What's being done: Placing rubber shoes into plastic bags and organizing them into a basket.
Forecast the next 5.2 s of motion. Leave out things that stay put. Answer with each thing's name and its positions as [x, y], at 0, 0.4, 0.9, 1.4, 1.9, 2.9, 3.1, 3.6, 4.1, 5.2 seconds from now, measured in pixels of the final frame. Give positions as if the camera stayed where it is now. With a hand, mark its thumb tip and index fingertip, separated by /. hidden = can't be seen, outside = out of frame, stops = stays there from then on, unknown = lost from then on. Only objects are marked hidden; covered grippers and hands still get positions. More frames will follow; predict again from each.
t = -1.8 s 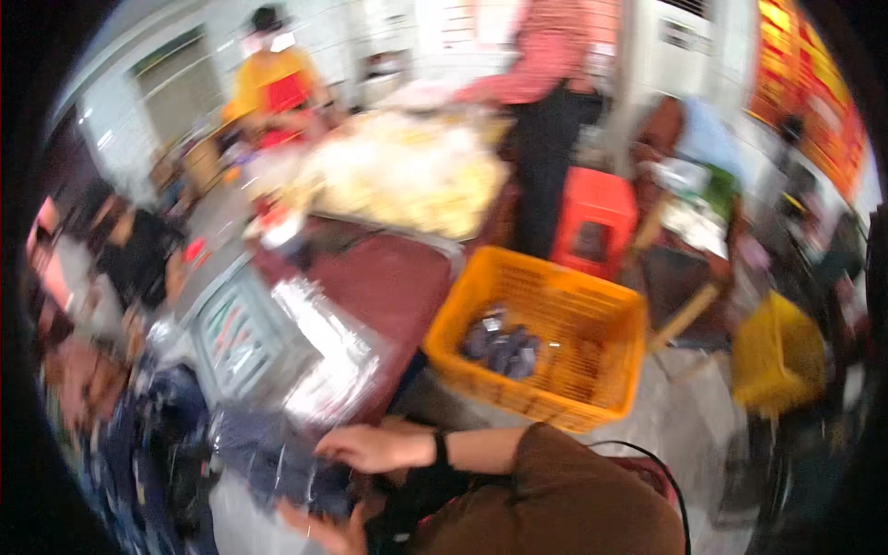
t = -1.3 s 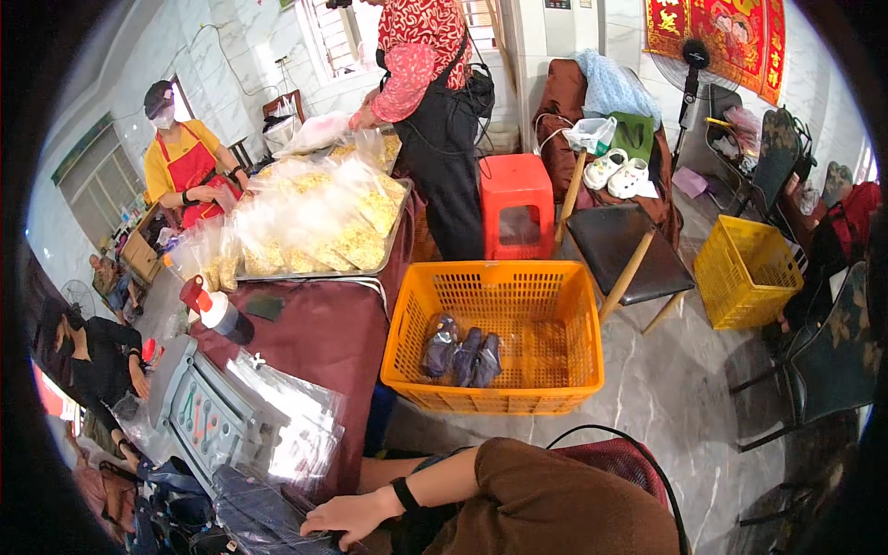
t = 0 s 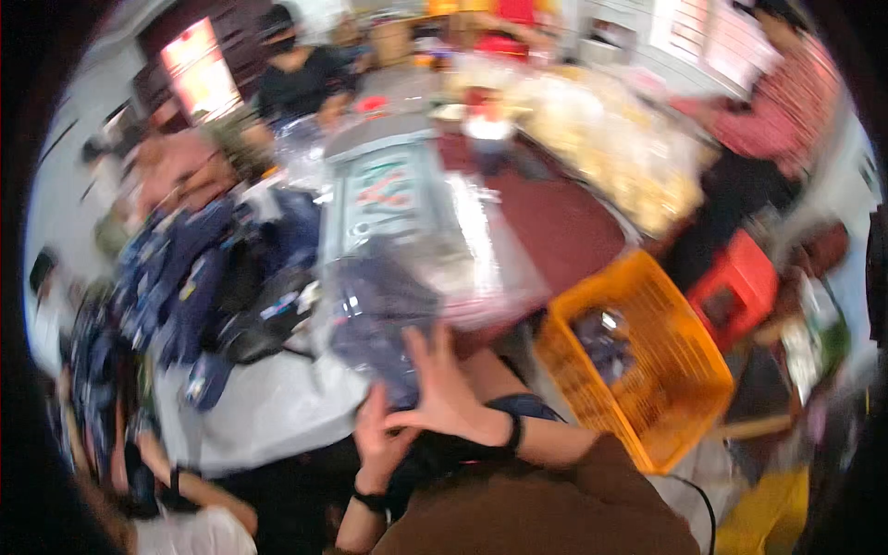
pair of navy clogs in a clear bag: [382, 322] [386, 330] [639, 267] [669, 365] [633, 414] stops
clear plastic bag: hidden hidden hidden hidden hidden [416, 296] [414, 299] [412, 328] [367, 408] [334, 353]
left hand: [417, 425]/[380, 387] [422, 418]/[409, 381] [384, 403]/[383, 391] [381, 406]/[382, 399] [388, 403]/[390, 396] [431, 372]/[410, 339] [432, 370]/[408, 336] [405, 396]/[394, 350] [347, 432]/[349, 402] [343, 411]/[361, 417]
right hand: [386, 419]/[416, 329] [458, 369]/[459, 306] [703, 289]/[690, 255] [695, 349]/[699, 351] [625, 314]/[634, 304] [422, 278]/[423, 277] [436, 273]/[439, 273] [449, 376]/[452, 372] [442, 377]/[454, 363] [407, 339]/[417, 347]

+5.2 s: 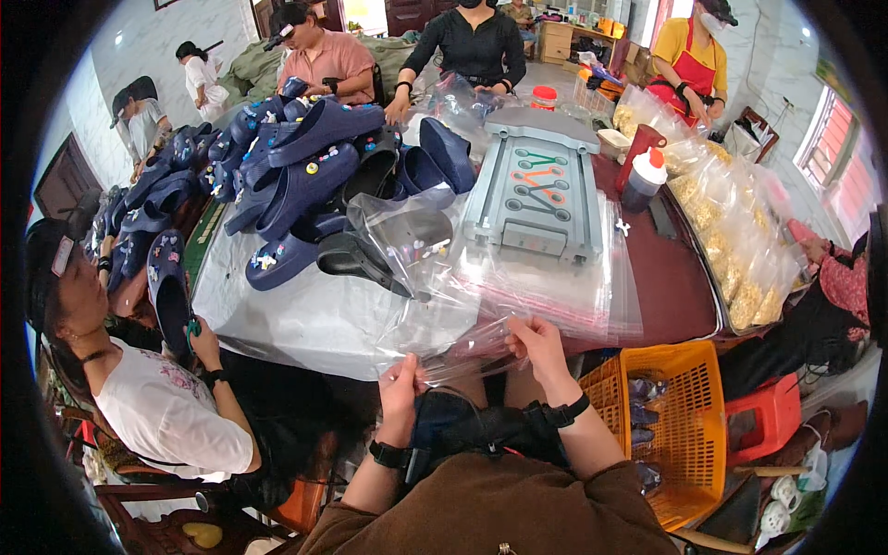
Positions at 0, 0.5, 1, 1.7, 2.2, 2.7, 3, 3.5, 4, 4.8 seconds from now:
clear plastic bag: [430, 298] [439, 299] [453, 288] [430, 303] [379, 316] [328, 310] [356, 313] [428, 292] [403, 318] [411, 261]
black rubber clog with charms: [382, 250] [382, 250] [382, 250] [382, 250] [382, 250] [382, 250] [449, 242] [500, 298] [493, 295] [548, 368]
left hand: [411, 355]/[423, 368] [448, 383]/[430, 333] [424, 337]/[428, 329] [412, 351]/[415, 348] [375, 379]/[367, 378] [348, 383]/[343, 367] [359, 380]/[357, 360] [441, 370]/[451, 350] [419, 397]/[422, 378] [460, 324]/[458, 295]
right hand: [511, 318]/[514, 330] [517, 303]/[525, 327] [516, 308]/[521, 299] [502, 348]/[506, 311] [483, 365]/[462, 327] [379, 286]/[393, 267] [467, 246]/[478, 233] [574, 313]/[579, 298] [522, 319]/[532, 306] [596, 407]/[611, 391]

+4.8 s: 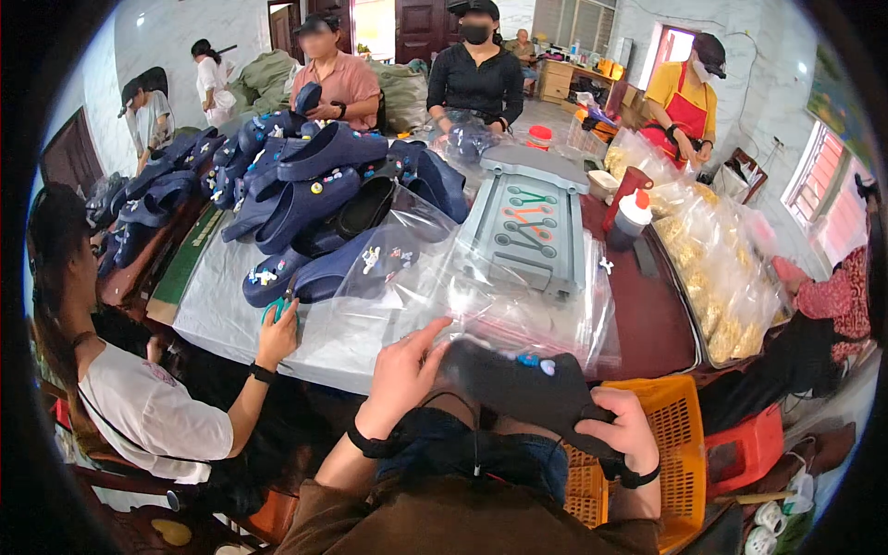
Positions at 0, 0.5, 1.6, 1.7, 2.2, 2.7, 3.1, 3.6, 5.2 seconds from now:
clear plastic bag: [402, 284] [437, 248] [467, 277] [479, 290] [472, 292] [480, 286] [475, 311] [486, 325] [480, 317]
black rubber clog with charms: [527, 391] [532, 373] [510, 317] [524, 323] [498, 333] [502, 329] [508, 337] [514, 333] [518, 315]
left hand: [445, 346]/[445, 319] [477, 358]/[487, 320] [507, 400]/[526, 365] [488, 393]/[499, 358] [461, 364]/[437, 329] [466, 342]/[437, 313] [427, 358]/[429, 335] [446, 375]/[459, 360] [396, 224]/[387, 215]
right hand: [573, 431]/[588, 415] [536, 405]/[556, 403] [515, 369]/[520, 352] [533, 353]/[543, 339] [506, 372]/[516, 343] [479, 409]/[509, 348] [489, 413]/[516, 358] [496, 413]/[527, 364] [503, 400]/[518, 368]

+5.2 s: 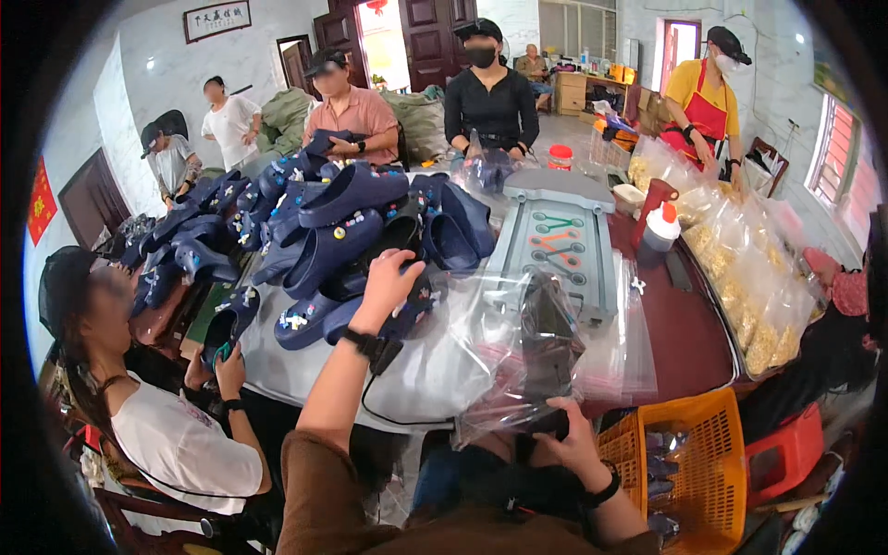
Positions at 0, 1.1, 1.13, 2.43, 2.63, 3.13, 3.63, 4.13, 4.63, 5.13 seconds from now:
clear plastic bag: [511, 354] [513, 347] [515, 346] [549, 302] [555, 297] [513, 339] [544, 360] [530, 364] [526, 350] [525, 359]
black rubber clog with charms: [548, 350] [546, 348] [546, 347] [553, 344] [560, 350] [527, 385] [561, 396] [558, 384] [565, 359] [563, 360]
black rubber clog with charms: [388, 247] [425, 197] [426, 206] [451, 316] [456, 316] [453, 357] stops
left hand: [420, 265]/[411, 255] [419, 266]/[409, 236] [420, 278]/[409, 246] [495, 365]/[482, 333] [483, 351]/[485, 345] [438, 391]/[440, 381] [475, 401]/[471, 371] [488, 418]/[500, 403] [471, 421]/[477, 394] [502, 435]/[494, 393]
right hand: [536, 434]/[550, 403] [532, 432]/[542, 402] [531, 429]/[540, 399] [534, 421]/[552, 392] [540, 429]/[557, 401] [516, 469]/[526, 437] [549, 463]/[573, 428] [539, 464]/[548, 437] [560, 437]/[565, 414] [540, 458]/[545, 433]

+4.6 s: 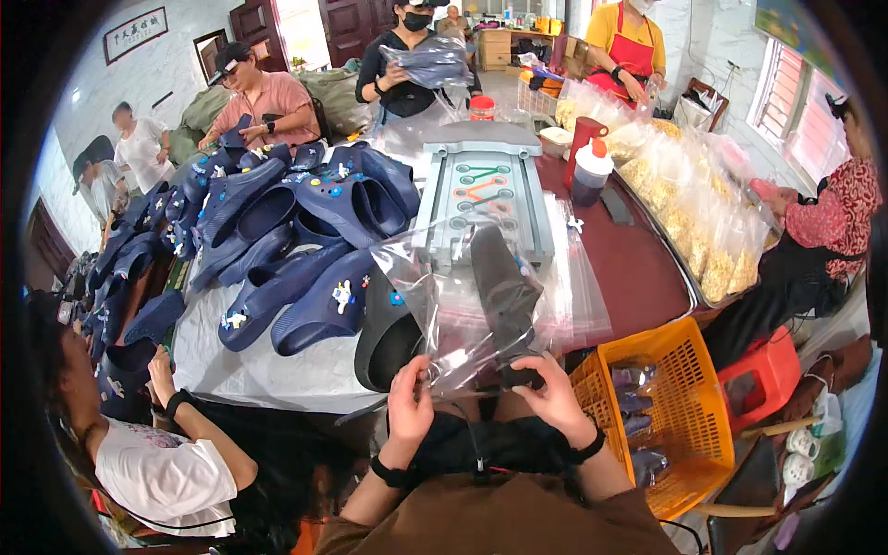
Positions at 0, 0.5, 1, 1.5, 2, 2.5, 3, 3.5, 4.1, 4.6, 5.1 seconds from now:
clear plastic bag: [465, 302] [464, 311] [462, 306] [439, 284] [382, 296] [402, 311] [417, 291] [405, 299] [405, 295] [404, 301] [409, 306]
black rubber clog with charms: [508, 305] [503, 306] [502, 301] [461, 291] [450, 301] [439, 312] [449, 288] [437, 293] stops
black rubber clog with charms: [391, 322] [391, 322] [389, 323] [328, 300] [455, 298] [531, 297] [525, 395] [530, 396] [527, 403] [503, 396] [480, 379]
left hand: [424, 385]/[424, 356] [458, 394]/[440, 352] [362, 363]/[345, 341] [319, 388]/[302, 362] [420, 374]/[404, 342] [467, 409]/[446, 357] [462, 351]/[467, 336] [427, 366]/[434, 359] [441, 347]/[427, 351] [446, 385]/[442, 366] [446, 379]/[451, 367]
right hand: [518, 387]/[518, 362] [500, 411]/[499, 385] [481, 396]/[476, 370] [477, 388]/[484, 350] [484, 388]/[486, 335] [540, 349]/[544, 315] [596, 430]/[575, 381] [582, 435]/[568, 385] [584, 440]/[568, 389] [560, 439]/[546, 388] [523, 419]/[509, 373]

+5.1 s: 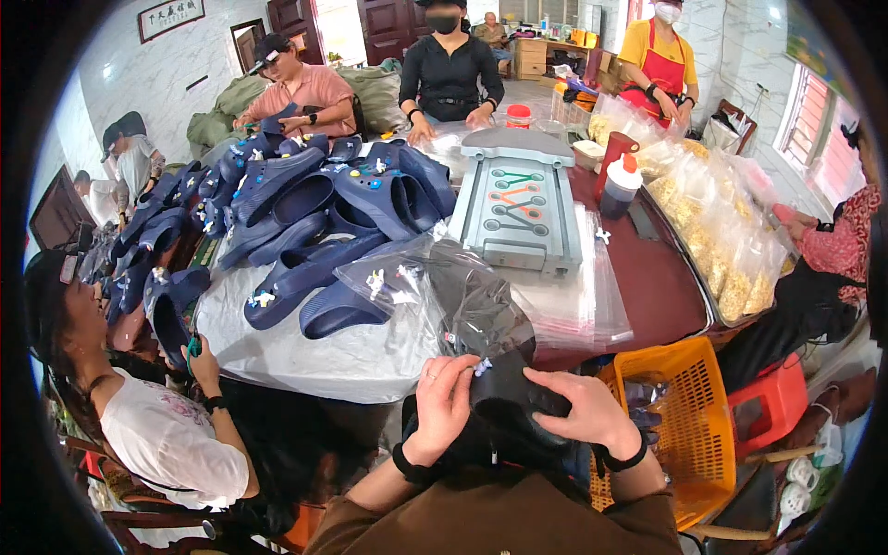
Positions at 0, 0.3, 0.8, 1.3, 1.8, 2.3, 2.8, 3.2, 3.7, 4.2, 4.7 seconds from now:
clear plastic bag: [441, 298] [437, 299] [438, 297] [433, 291] [426, 285] [437, 296] [456, 292] [453, 292] [458, 289] [448, 294] [453, 296]
black rubber clog with charms: [469, 287] [470, 285] [472, 288] [467, 282] [461, 280] [478, 302] [484, 306] [486, 306] [494, 300] stops
black rubber clog with charms: [502, 375] [489, 355] [483, 357] [466, 326] [456, 320] [436, 318] [445, 317] [442, 314] [456, 307] stops
left hand: [470, 372]/[476, 360] [461, 371]/[470, 356] [451, 358]/[460, 339] [476, 384]/[484, 374] [467, 400]/[443, 365] [483, 414]/[450, 359] [454, 386]/[429, 353] [436, 380]/[416, 346] [442, 370]/[453, 353] [448, 383]/[439, 367] [431, 367]/[432, 354]
right hand: [540, 416]/[531, 371] [523, 400]/[521, 357] [519, 405]/[509, 362] [500, 381]/[512, 350] [504, 406]/[518, 331] [507, 364]/[516, 317] [473, 415]/[498, 334] [475, 390]/[507, 329] [479, 376]/[517, 326] [480, 377]/[524, 324] [486, 368]/[528, 314]

